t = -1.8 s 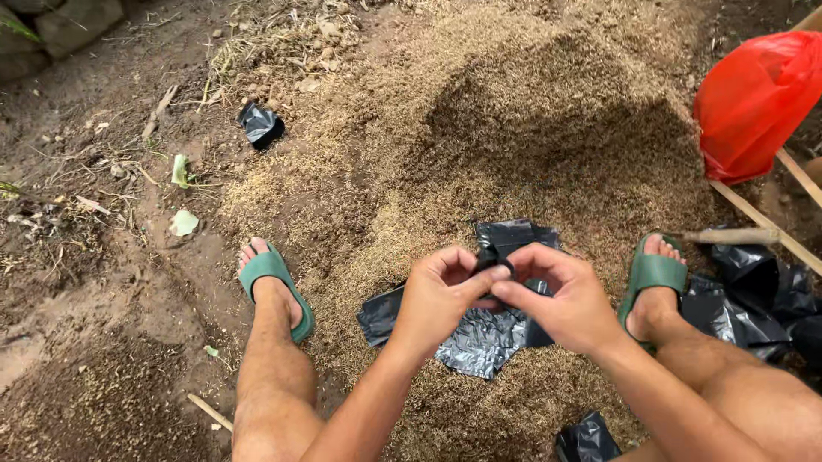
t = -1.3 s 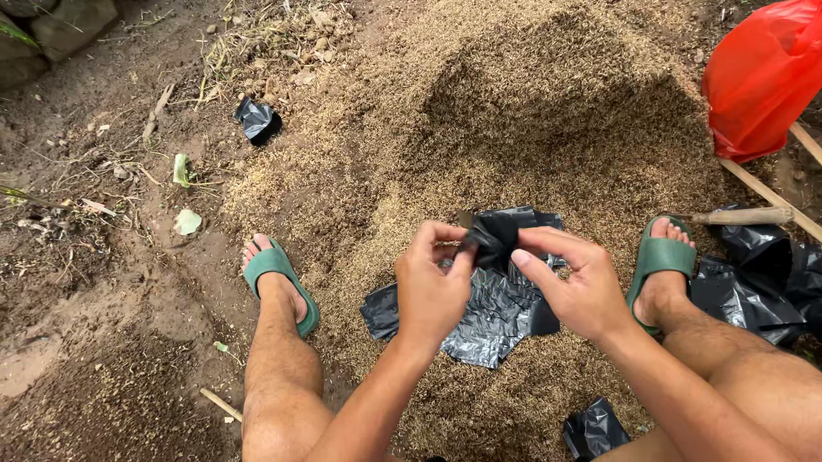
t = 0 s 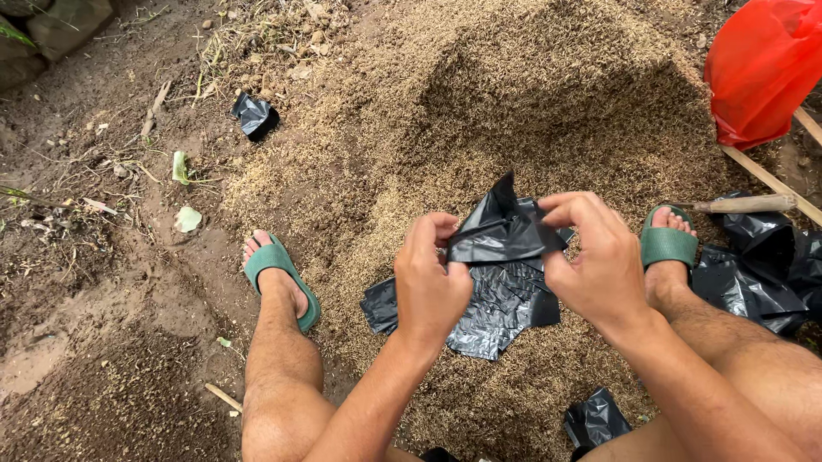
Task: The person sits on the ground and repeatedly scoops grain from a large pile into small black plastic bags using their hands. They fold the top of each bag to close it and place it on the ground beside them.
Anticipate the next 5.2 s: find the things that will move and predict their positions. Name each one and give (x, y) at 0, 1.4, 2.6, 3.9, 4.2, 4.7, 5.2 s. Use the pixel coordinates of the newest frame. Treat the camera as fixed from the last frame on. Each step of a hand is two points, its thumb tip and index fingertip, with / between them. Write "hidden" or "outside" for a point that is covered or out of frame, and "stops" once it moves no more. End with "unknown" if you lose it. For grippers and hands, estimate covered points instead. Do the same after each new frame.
small black plastic bag: (503, 228) (509, 237) (504, 237) (517, 239) (537, 244) (556, 279) (554, 267)
left hand: (450, 258)/(454, 224) (476, 245)/(467, 230) (460, 252)/(462, 235) (527, 278)/(546, 232) (559, 314)/(564, 268) (497, 251)/(498, 236) (475, 233)/(470, 234)
right hand: (552, 243)/(551, 220) (524, 233)/(535, 212) (540, 243)/(532, 222) (518, 280)/(514, 270) (519, 275)/(509, 251) (524, 303)/(516, 264) (545, 292)/(536, 256)

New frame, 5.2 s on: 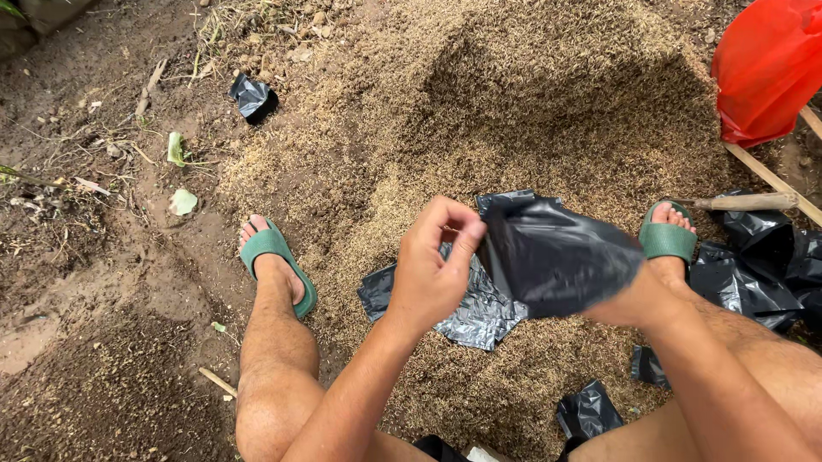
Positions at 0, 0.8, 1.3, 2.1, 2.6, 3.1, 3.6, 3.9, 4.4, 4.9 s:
small black plastic bag: (555, 259) (520, 222) (519, 221) (550, 254) (553, 263) (539, 271) (666, 235) outside hidden hidden
left hand: (477, 222)/(472, 224) (453, 214)/(454, 222) (444, 209)/(445, 221) (480, 231)/(480, 242) (488, 244)/(485, 251) (481, 241)/(480, 247) (489, 264)/(482, 248) (492, 273)/(486, 255) (503, 243)/(500, 230) (507, 231)/(497, 220)
right hand: (545, 284)/(537, 248) (566, 251)/(562, 233) (582, 242)/(580, 228) (565, 282)/(551, 259) (553, 291)/(539, 262) (557, 302)/(529, 267) (701, 286)/(675, 270) outside (597, 257)/(599, 237) (501, 283)/(508, 279)

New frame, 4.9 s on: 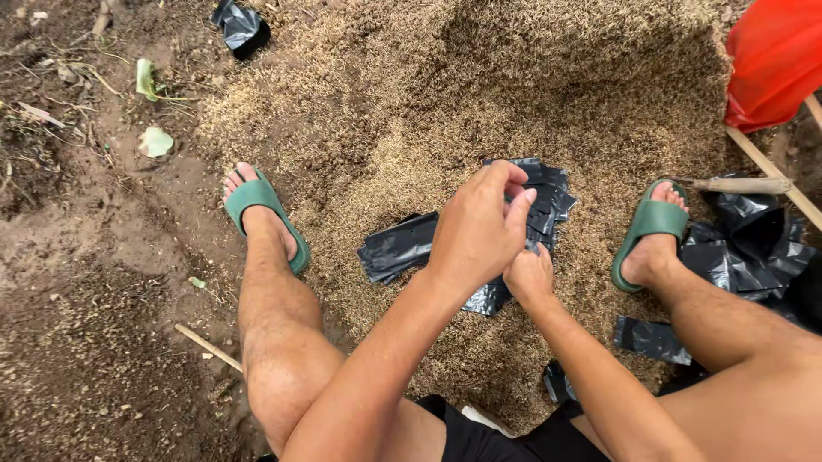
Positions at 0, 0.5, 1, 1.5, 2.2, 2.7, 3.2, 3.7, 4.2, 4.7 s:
small black plastic bag: hidden (535, 185) (528, 152) (506, 164) (515, 184) (520, 183) (528, 180) (521, 186) stops
left hand: (530, 196)/(518, 184) (524, 192)/(473, 147) (491, 168)/(478, 179) (491, 186)/(482, 189) (496, 205)/(493, 178) (473, 206)/(480, 165) (470, 195)/(477, 153) (482, 197)/(488, 177) (479, 202)/(488, 185) (478, 198)/(478, 183)
right hand: (496, 252)/(502, 248) (572, 181)/(565, 179) (581, 155)/(580, 141) (555, 182)/(583, 156) (526, 209)/(527, 188) (567, 189)/(576, 165) (571, 185)/(573, 154) (547, 194)/(547, 172) (542, 201)/(553, 178) (552, 194)/(556, 176)

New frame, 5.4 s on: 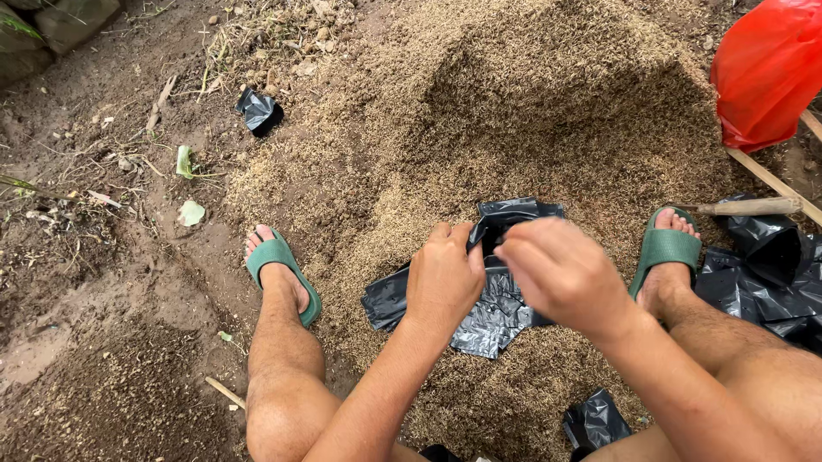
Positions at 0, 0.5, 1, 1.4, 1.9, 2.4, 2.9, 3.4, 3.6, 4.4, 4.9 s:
small black plastic bag: (495, 234) (522, 232) (549, 244) (552, 267) (552, 270) (542, 250) (539, 266) (548, 254) (540, 244) (527, 239) (554, 254)
left hand: (475, 244)/(468, 225) (496, 257)/(499, 209) (555, 311)/(554, 268) (497, 242)/(483, 264) (492, 230)/(493, 229) (473, 230)/(472, 229) (485, 238)/(482, 224) (481, 234)/(478, 216) (471, 223)/(471, 209) (453, 212)/(458, 201) (478, 229)/(486, 220)
right hand: (507, 258)/(511, 248) (512, 276)/(511, 270) (526, 276)/(517, 245) (524, 281)/(505, 253) (526, 286)/(516, 252) (545, 271)/(530, 243) (534, 285)/(521, 264) (568, 279)/(546, 259) (577, 284)/(551, 259) (600, 268)/(563, 255) (564, 299)/(547, 250)

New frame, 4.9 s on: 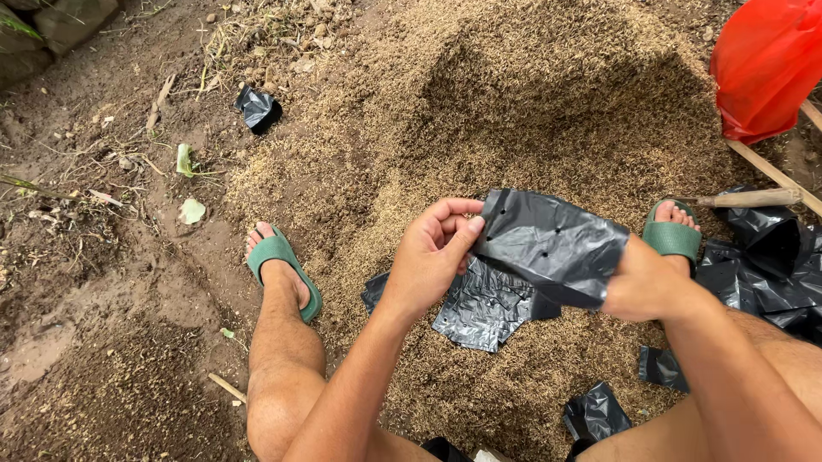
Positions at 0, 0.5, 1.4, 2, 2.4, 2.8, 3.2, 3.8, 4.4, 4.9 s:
small black plastic bag: (552, 248) (548, 270) (516, 243) outside hidden hidden hidden hidden hidden hidden
small black plastic bag: hidden hidden hidden hidden hidden hidden (516, 219) (519, 206) (502, 222) (495, 220)
left hand: (476, 223)/(484, 214) (485, 238)/(482, 241) (467, 226)/(469, 232) (502, 263)/(502, 255) (490, 234)/(492, 229) (501, 215)/(499, 212) (504, 222)/(484, 199) (470, 224)/(469, 227) (491, 235)/(488, 236) (482, 235)/(480, 229)
right hand: (562, 292)/(545, 244) (548, 298)/(533, 261) (559, 259)/(529, 244) outside (542, 257)/(549, 230) (523, 281)/(518, 273) (521, 228)/(521, 226) (567, 171)/(561, 170) (528, 213)/(522, 210) (524, 217)/(524, 208)

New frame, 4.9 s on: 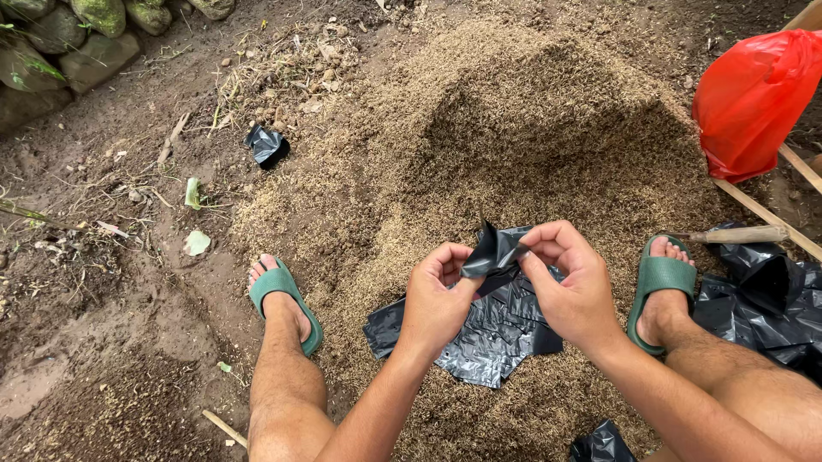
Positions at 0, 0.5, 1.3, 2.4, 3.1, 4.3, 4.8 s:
small black plastic bag: (496, 254) (502, 232) (499, 254) (502, 259) (497, 256) (515, 261) (547, 292)
left hand: (483, 269)/(482, 263) (476, 264)/(460, 254) (466, 265)/(452, 244) (460, 270)/(465, 254) (451, 270)/(450, 245) (532, 314)/(543, 283) (472, 255)/(473, 233)
right hand: (524, 252)/(524, 243) (543, 249)/(541, 228) (537, 254)/(539, 231) (519, 266)/(538, 236) (534, 264)/(531, 237) (491, 282)/(482, 267) (521, 302)/(501, 273)

